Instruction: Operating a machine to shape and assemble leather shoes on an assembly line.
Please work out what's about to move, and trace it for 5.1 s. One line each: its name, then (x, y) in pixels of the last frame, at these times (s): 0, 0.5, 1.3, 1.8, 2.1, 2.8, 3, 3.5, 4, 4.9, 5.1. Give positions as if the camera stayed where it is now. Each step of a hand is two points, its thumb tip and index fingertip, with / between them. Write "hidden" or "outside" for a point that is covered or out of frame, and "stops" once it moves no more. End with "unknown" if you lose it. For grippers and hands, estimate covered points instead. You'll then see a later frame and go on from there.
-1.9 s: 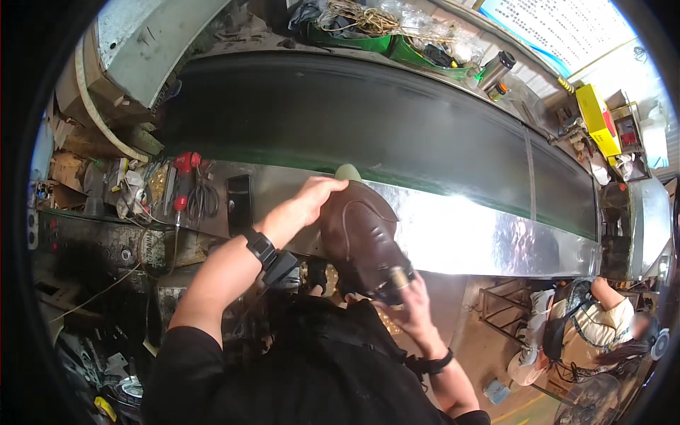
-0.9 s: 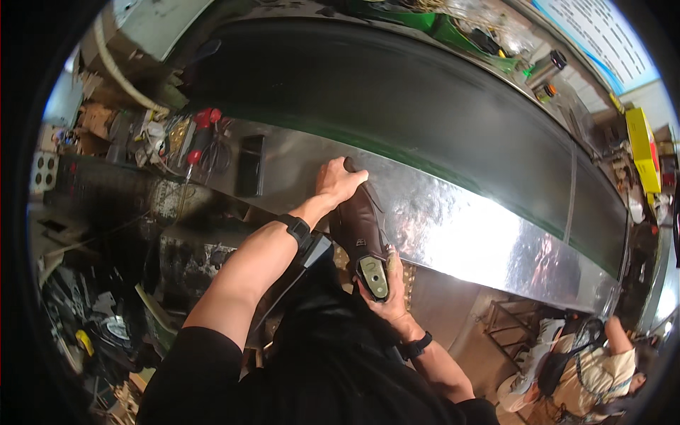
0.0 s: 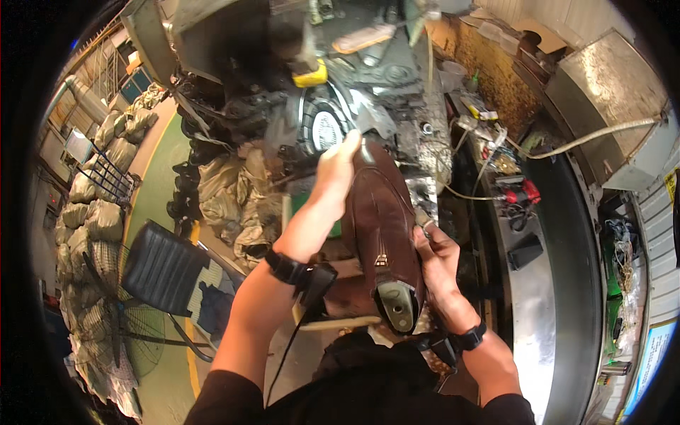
brown leather shoe upper: (379, 218) (330, 154) (343, 161) (341, 162) (340, 159) (340, 158) (340, 158) (340, 158) (340, 158) (326, 150) (325, 147)
green shoe last: (396, 305) (314, 188) (339, 196) (335, 197) (334, 194) (333, 194) (333, 194) (333, 194) (333, 194) (332, 184) (334, 183)
left hand: (353, 134)/(369, 148) (303, 168)/(318, 171) (314, 173)/(331, 169) (315, 174)/(331, 176) (315, 170)/(330, 171) (256, 257)/(255, 258) (263, 257)/(261, 255) (280, 258)/(276, 271) (328, 199)/(302, 172) (356, 198)/(314, 159) (356, 197)/(322, 158)
right hand: (416, 230)/(411, 229) (355, 166)/(350, 163) (363, 169)/(365, 165) (360, 164)/(363, 157) (362, 162)/(362, 160) (425, 219)/(432, 212) (425, 214)/(445, 201) (457, 235)/(466, 230) (397, 207)/(399, 189) (356, 180)/(341, 139) (355, 178)/(341, 139)

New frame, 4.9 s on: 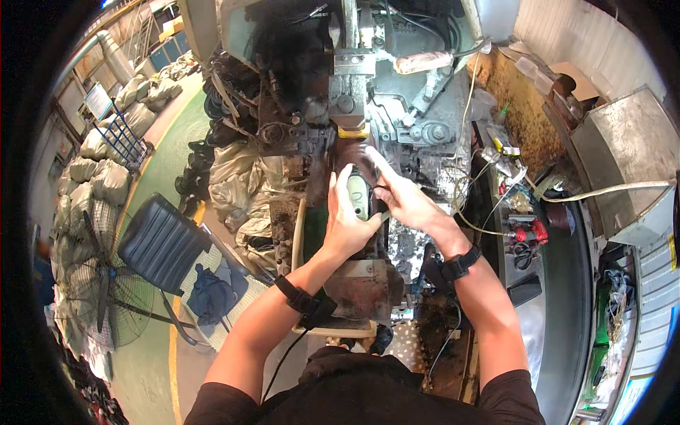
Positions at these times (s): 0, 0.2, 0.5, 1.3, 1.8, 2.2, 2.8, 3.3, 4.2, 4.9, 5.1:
brown leather shoe upper: (354, 159) (354, 156) (356, 159) (356, 161) (353, 158) (343, 161) (338, 190) (458, 299) outside stops
green shoe last: (358, 197) (360, 196) (360, 198) (358, 198) (360, 197) (350, 193) (387, 210) (478, 357) outside stops
brown leather shoe upper: (560, 221) (560, 221) (560, 221) (560, 221) (560, 221) (560, 221) (560, 221) (560, 221) (560, 221) (550, 283) (547, 343)
left hand: (376, 213)/(342, 167) (376, 212)/(351, 168) (376, 214)/(350, 171) (374, 213)/(348, 171) (379, 211)/(351, 169) (394, 239)/(388, 194) (318, 170)/(312, 162) (466, 254)/(468, 257) (519, 316)/(522, 305) (573, 284)/(569, 278) (562, 234)/(567, 222)
right hand: (380, 196)/(373, 152) (380, 194)/(374, 153) (398, 217)/(402, 179) (405, 221)/(403, 211) (411, 215)/(410, 203) (416, 204)/(419, 167) (368, 236)/(411, 185) (464, 371)/(520, 346) (495, 380)/(512, 371) (536, 378)/(536, 381) (539, 374)/(535, 382)

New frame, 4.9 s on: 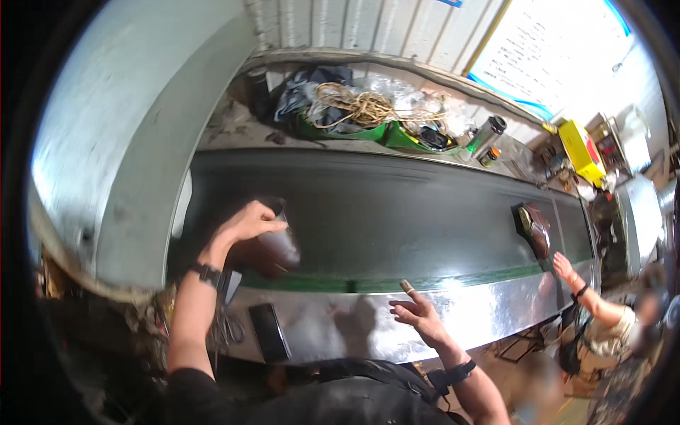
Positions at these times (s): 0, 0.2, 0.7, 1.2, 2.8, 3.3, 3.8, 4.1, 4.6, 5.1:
brown leather shoe upper: (268, 242) (350, 274) (401, 294) (429, 314) (385, 343) outside outside hidden outside outside
green shoe last: (183, 204) (177, 209) (185, 212) (331, 287) (420, 373) outside outside outside outside outside
left hand: (269, 222)/(261, 222) (207, 209)/(194, 195) (193, 246)/(171, 226) (339, 321)/(350, 300) (364, 305)/(347, 301) (276, 423)/(259, 414) unknown
right hand: (399, 310)/(405, 285) (393, 303)/(406, 280) (441, 317)/(440, 302) (471, 335)/(460, 318) (411, 379)/(428, 350) (342, 417)/(327, 396) outside outside outside outside

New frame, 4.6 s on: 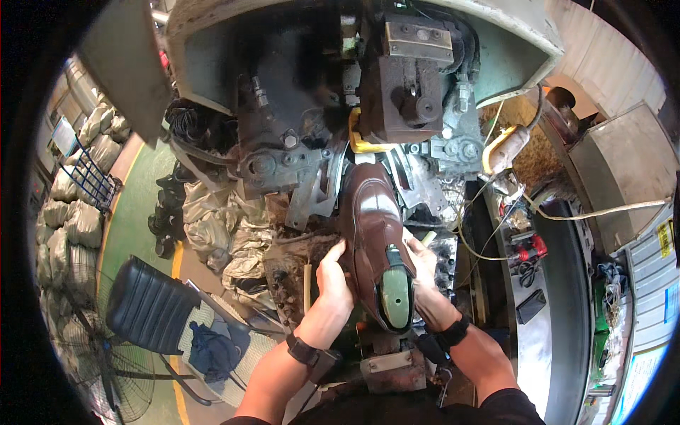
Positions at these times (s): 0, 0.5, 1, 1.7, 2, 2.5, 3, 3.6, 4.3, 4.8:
green shoe last: (395, 297) (395, 297) (391, 300) (393, 297) (393, 297) (393, 297) (393, 297) (388, 275) stops
left hand: (343, 240)/(360, 238) (339, 242)/(354, 233) (343, 236)/(361, 234) (244, 302)/(252, 304) (253, 312)/(260, 317) (271, 287)/(268, 286) (369, 275)/(338, 238) (395, 274)/(356, 236) (393, 276)/(353, 237) unknown
right hand: (398, 238)/(394, 229) (395, 234)/(399, 221) (398, 230)/(395, 221) (448, 265)/(462, 254) (468, 269)/(492, 256) (469, 286)/(474, 279) (442, 267)/(445, 250) (427, 278)/(429, 273) stops

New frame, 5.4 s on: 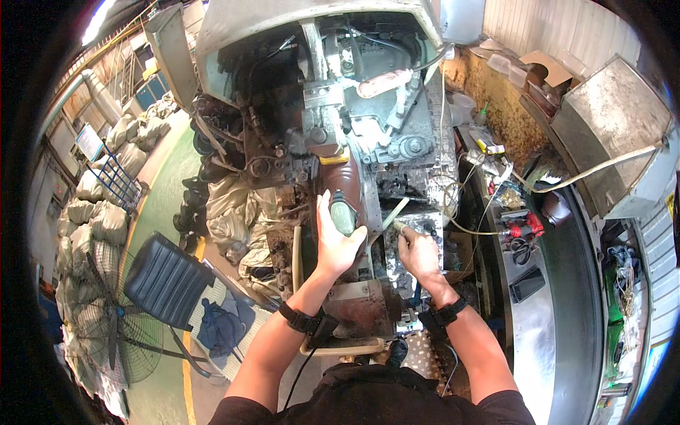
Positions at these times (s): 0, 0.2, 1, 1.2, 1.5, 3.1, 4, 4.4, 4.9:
brown leather shoe upper: (339, 184) (339, 184) (337, 188) (333, 188) (335, 210) outside outside hidden hidden
green shoe last: (342, 218) (342, 218) (341, 231) (338, 229) (371, 213) outside outside hidden hidden
brown leather shoe upper: (556, 206) (556, 206) (556, 206) (556, 206) (556, 206) (556, 206) (608, 291) (598, 306) (602, 359)
green shoe last: hidden hidden (549, 186) (549, 186) (549, 186) (549, 186) (545, 208) (543, 216) (573, 313)
left hand: (359, 228)/(326, 192) (361, 229)/(327, 194) (323, 204)/(327, 195) (325, 210)/(320, 197) (316, 197)/(308, 187) (520, 304)/(517, 300) (551, 215)/(558, 197) (533, 218)/(534, 195) (547, 326)/(561, 327)
right hand: (402, 236)/(401, 231) (403, 236)/(402, 233) (333, 264)/(372, 201) (328, 252)/(368, 198) (360, 239)/(396, 196) (506, 371)/(522, 358) (556, 356)/(553, 367) (549, 354)/(541, 372) (547, 406)/(543, 406)

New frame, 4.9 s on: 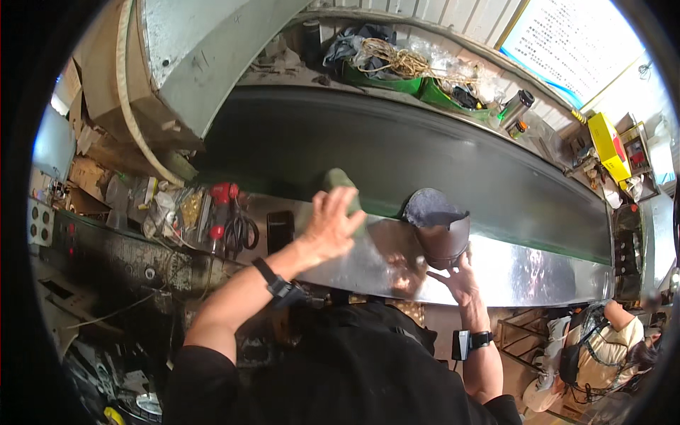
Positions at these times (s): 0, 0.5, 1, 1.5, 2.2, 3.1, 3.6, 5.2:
brown leather shoe upper: (438, 227) (455, 261) (386, 255) (396, 278) (296, 306) (173, 367) (179, 368) (180, 349)
green shoe last: (344, 200) (396, 267) (411, 299) (422, 325) (357, 384) (211, 407) (227, 403) (236, 359)
left hand: (346, 236)/(358, 217) (396, 231)/(403, 242) (373, 201)/(367, 207) (396, 242)/(372, 235) (220, 342)/(211, 333) (179, 424)/(176, 414) (184, 413)/(181, 406) outside
right hand: (465, 251)/(465, 241) (470, 300)/(477, 279) (395, 312)/(445, 279) (414, 331)/(430, 308) (302, 348)/(291, 325) (175, 403)/(169, 395) (177, 393)/(173, 386) (228, 321)/(227, 294)

